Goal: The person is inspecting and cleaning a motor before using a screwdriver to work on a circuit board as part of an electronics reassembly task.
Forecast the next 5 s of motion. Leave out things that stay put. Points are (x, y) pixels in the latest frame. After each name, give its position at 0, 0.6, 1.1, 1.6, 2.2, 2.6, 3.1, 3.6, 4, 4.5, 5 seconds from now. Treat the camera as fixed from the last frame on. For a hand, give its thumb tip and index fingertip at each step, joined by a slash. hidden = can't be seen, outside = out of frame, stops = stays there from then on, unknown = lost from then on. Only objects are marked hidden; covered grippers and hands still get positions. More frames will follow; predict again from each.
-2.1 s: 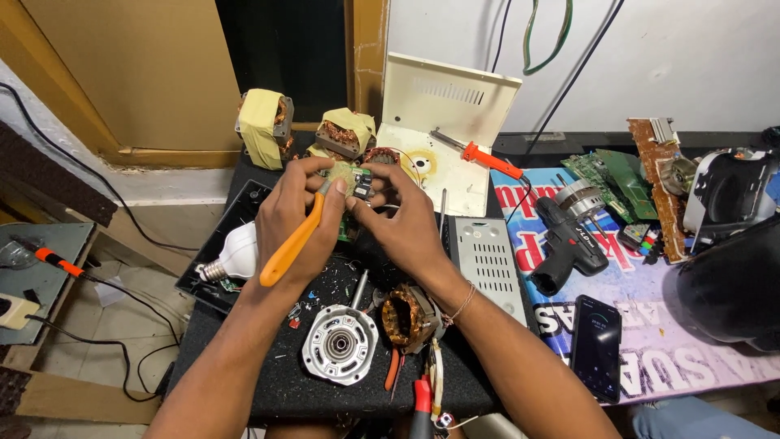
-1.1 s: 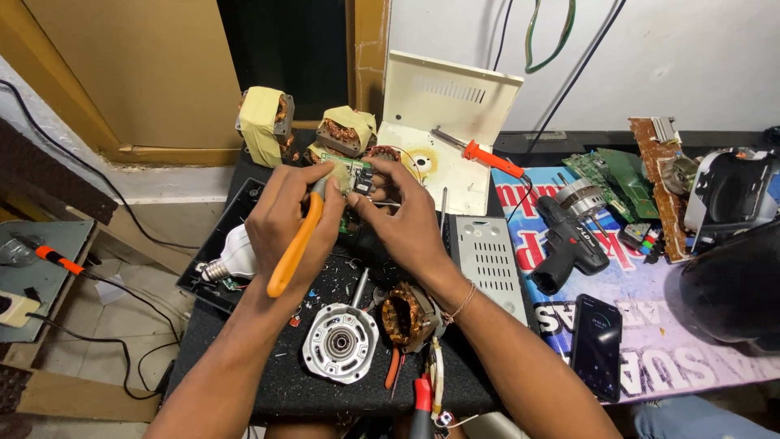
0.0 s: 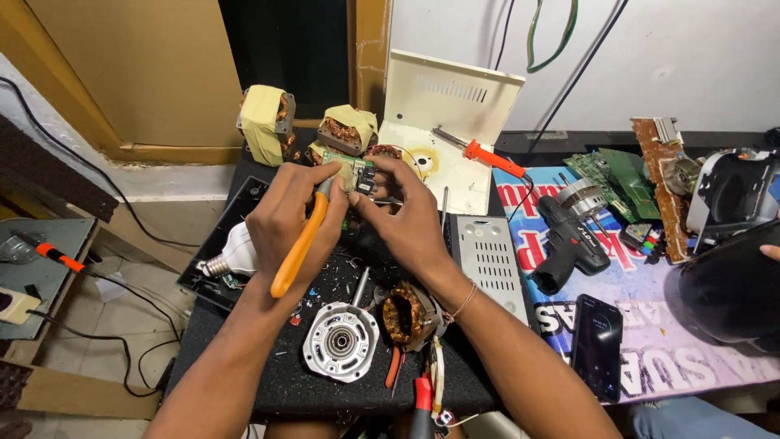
left hand: (340, 181)/(341, 170) (339, 181)/(343, 171) (332, 176)/(333, 166) (331, 174)/(332, 166) (332, 172)/(336, 166) (348, 183)/(350, 178) (336, 177)/(339, 170) (345, 181)/(347, 178) (342, 182)/(348, 177) (343, 184)/(347, 179) (346, 189)/(352, 184)

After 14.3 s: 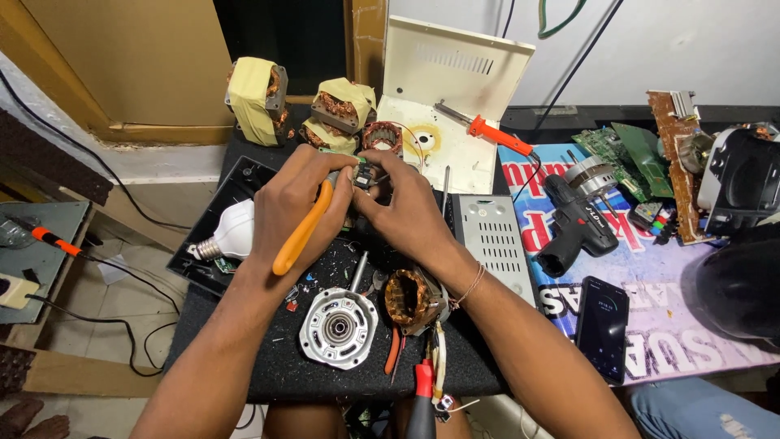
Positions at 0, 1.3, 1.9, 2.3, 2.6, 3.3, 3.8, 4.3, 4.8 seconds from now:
orange-handled brush: (311, 218) (307, 217) (301, 218) (290, 214) (287, 214) (281, 212) (280, 208) (278, 208) (289, 201)
small green circuit board with black ports: (357, 182) (357, 181) (350, 172) (349, 174) (348, 175) (335, 180) (333, 182) (335, 182) (347, 187)
left hand: (344, 171)/(355, 168) (342, 166)/(348, 161) (339, 162)/(339, 176) (324, 157)/(328, 182) (323, 154)/(331, 177) (321, 155)/(321, 172) (319, 157)/(329, 182) (317, 155)/(319, 181) (321, 156)/(331, 193)

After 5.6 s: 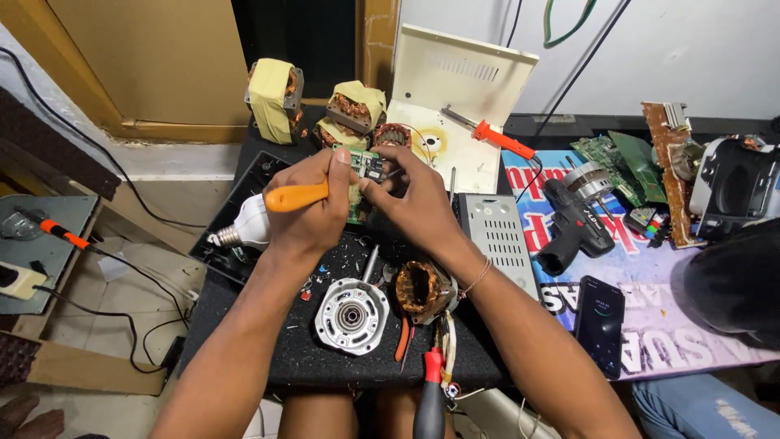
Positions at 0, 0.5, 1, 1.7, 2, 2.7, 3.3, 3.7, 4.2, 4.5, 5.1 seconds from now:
orange-handled brush: (311, 194) (307, 184) (312, 185) (314, 184) (311, 191) (316, 190) (316, 191) (315, 190) (319, 190) (324, 193) (333, 195)
left hand: (339, 148)/(350, 185) (341, 149)/(349, 192) (342, 156)/(347, 201) (348, 153)/(345, 201) (346, 149)/(349, 193) (348, 156)/(345, 204) (351, 153)/(349, 199) (353, 152)/(348, 197) (357, 154)/(344, 198) (360, 160)/(346, 197) (365, 165)/(351, 199)

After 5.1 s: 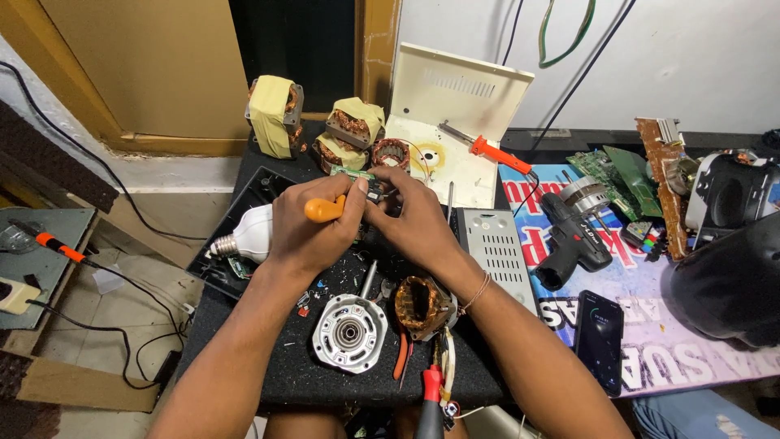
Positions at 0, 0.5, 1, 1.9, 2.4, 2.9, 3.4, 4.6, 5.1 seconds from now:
orange-handled brush: (330, 209) (336, 212) (340, 216) (343, 217) (345, 217) (344, 218) (344, 219) (324, 208) (322, 199)
left hand: (362, 178)/(348, 211) (363, 187)/(352, 212) (366, 191)/(353, 212) (367, 193)/(353, 216) (368, 194)/(352, 215) (368, 195)/(352, 217) (368, 196)/(352, 217) (356, 174)/(348, 212) (352, 174)/(342, 213)

